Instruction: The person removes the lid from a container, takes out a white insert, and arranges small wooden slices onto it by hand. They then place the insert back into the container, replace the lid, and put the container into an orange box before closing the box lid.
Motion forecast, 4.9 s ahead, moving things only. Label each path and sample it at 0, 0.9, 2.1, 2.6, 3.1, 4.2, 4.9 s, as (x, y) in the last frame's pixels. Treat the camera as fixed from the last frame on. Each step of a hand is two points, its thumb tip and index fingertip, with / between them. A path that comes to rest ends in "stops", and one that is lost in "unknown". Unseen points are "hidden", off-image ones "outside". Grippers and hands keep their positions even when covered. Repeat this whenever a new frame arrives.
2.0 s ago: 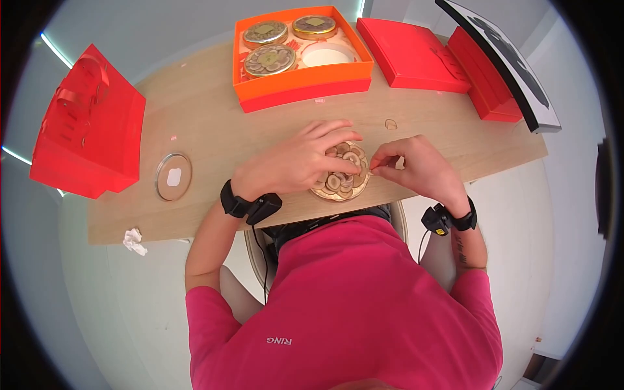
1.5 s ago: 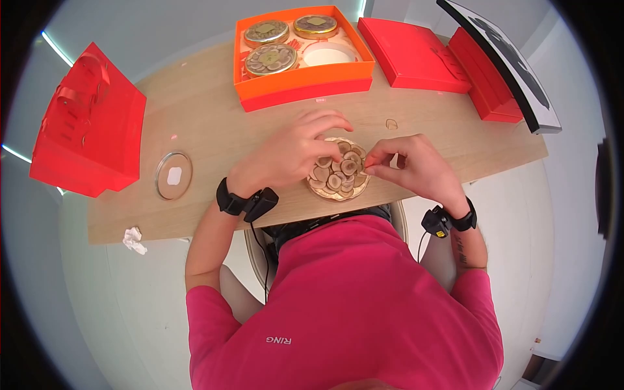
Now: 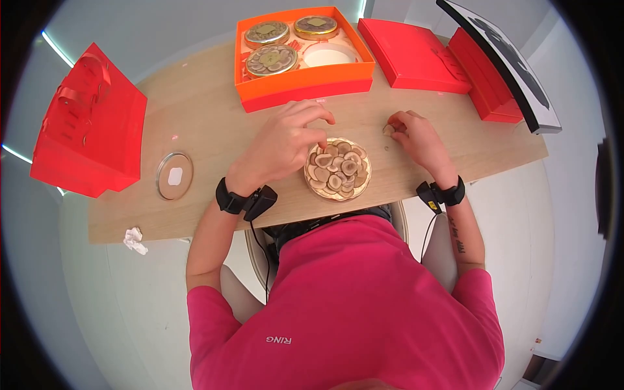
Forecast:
small wooden slice: (388, 130) (383, 128) (386, 156) (374, 157) (366, 164) hidden hidden
left hand: (298, 142)/(317, 144) (300, 142)/(318, 144) (306, 160)/(343, 160) (313, 168)/(351, 167) (313, 164)/(348, 162) (306, 185)/(323, 130) (312, 182)/(333, 136)
right hand: (395, 134)/(394, 126) (381, 130)/(389, 125) (386, 156)/(390, 151) (374, 160)/(383, 155) (370, 170)/(380, 162) (395, 148)/(396, 140) (374, 182)/(373, 174)

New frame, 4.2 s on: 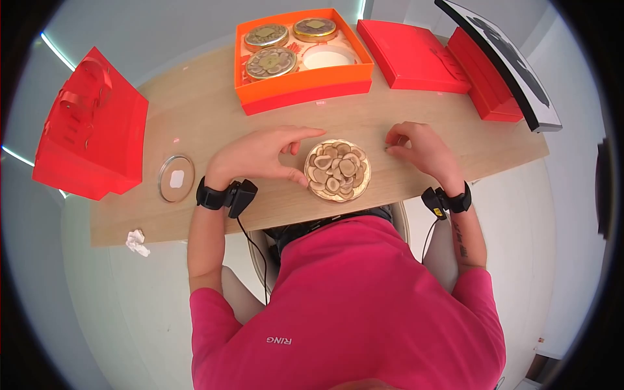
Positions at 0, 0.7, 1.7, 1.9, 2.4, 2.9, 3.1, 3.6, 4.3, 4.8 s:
clear round lid with gold rim: (176, 178) (176, 178) (176, 178) (176, 178) (176, 178) (176, 178) (176, 178) (176, 178) (187, 163) (354, 165)
left hand: (306, 187)/(322, 132) (311, 183)/(333, 138) (314, 207)/(326, 129) (308, 204)/(324, 131) (311, 198)/(323, 137) (311, 195)/(326, 139) (310, 194)/(325, 137) (296, 188)/(306, 117) (201, 186)/(184, 130) (305, 240)/(334, 95)
right hand: (395, 149)/(395, 141) (373, 183)/(372, 175) (372, 184)/(369, 145) (371, 187)/(366, 148) (370, 197)/(372, 148) (350, 206)/(362, 147) (353, 204)/(364, 145) (369, 195)/(374, 141) (382, 174)/(382, 147) (367, 204)/(380, 105)

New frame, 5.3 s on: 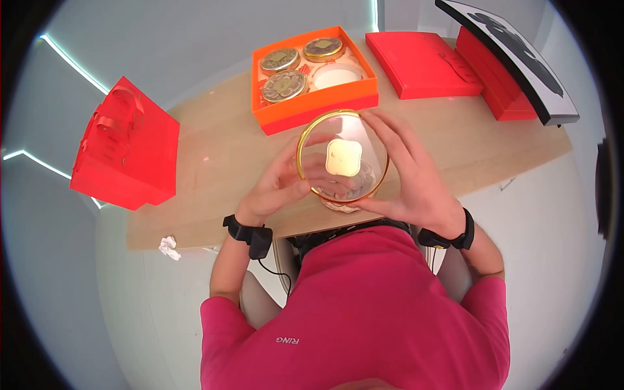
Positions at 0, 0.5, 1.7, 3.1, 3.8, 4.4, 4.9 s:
clear round lid with gold rim: (342, 157) (336, 185) (346, 179) stops
left hand: (309, 183)/(322, 126) (305, 153)/(329, 142) (329, 213)/(328, 151) (334, 216)/(328, 156) (335, 216)/(331, 161) (333, 216)/(321, 160) (331, 214)/(319, 160)
right hand: (357, 200)/(361, 115) (362, 222)/(343, 143) (363, 211)/(368, 153) (363, 208)/(363, 156) (366, 209)/(362, 157) (369, 208)/(366, 155) (370, 206)/(367, 151)

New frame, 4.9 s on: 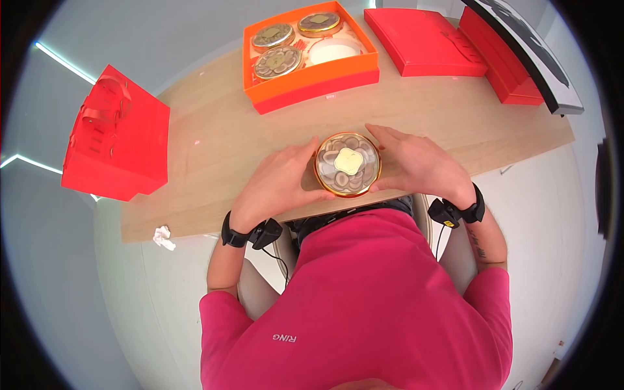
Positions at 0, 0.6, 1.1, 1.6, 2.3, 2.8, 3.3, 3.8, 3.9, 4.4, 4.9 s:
round container of wooden slices: (347, 166) (347, 167) (345, 136) (326, 24) (335, 48) (335, 49) stops
clear round lid with gold rim: (348, 163) (348, 164) (346, 133) (328, 25) (336, 48) stops
left hand: (331, 197)/(317, 139) (336, 202)/(320, 140) (335, 166)/(324, 104) (320, 43)/(307, 10) (325, 59)/(317, 35) (323, 65)/(313, 27) (321, 63)/(318, 31) (321, 72)/(316, 44) (319, 72)/(317, 42) (429, 65)/(407, 29) (420, 56)/(396, 39)
right hand: (373, 188)/(369, 130) (374, 193)/(360, 132) (379, 157)/(358, 97) (354, 37)/(335, 2) (357, 53)/(345, 28) (357, 60)/(344, 26) (358, 60)/(345, 31) (359, 65)/(345, 37) (358, 61)/(345, 32) (461, 53)/(476, 50) (467, 55)/(474, 58)

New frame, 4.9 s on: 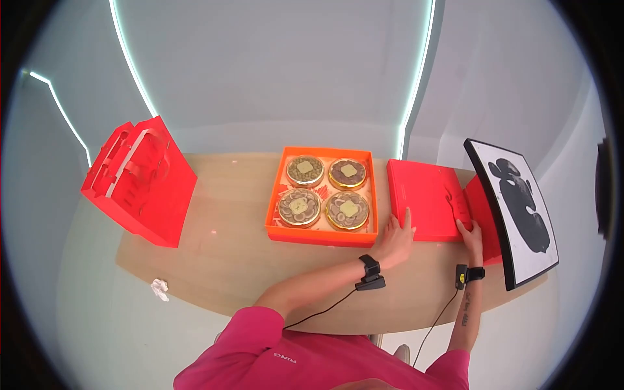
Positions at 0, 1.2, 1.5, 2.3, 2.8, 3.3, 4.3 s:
orange gift box: (323, 195) (323, 195) (323, 195) (323, 195) (319, 246) (320, 245) (240, 238)
red square box lid: (429, 200) (324, 183) (325, 187) (324, 191) (324, 196) (326, 195) (243, 190)
left hand: (414, 229)/(402, 207) (267, 210)/(263, 194) (269, 213)/(264, 198) unknown
right hand: (460, 219)/(467, 218) (351, 220)/(381, 195) (353, 225)/(381, 201) (350, 194)/(372, 168) (345, 197)/(373, 171) (360, 196)/(378, 176) (275, 214)/(285, 187)

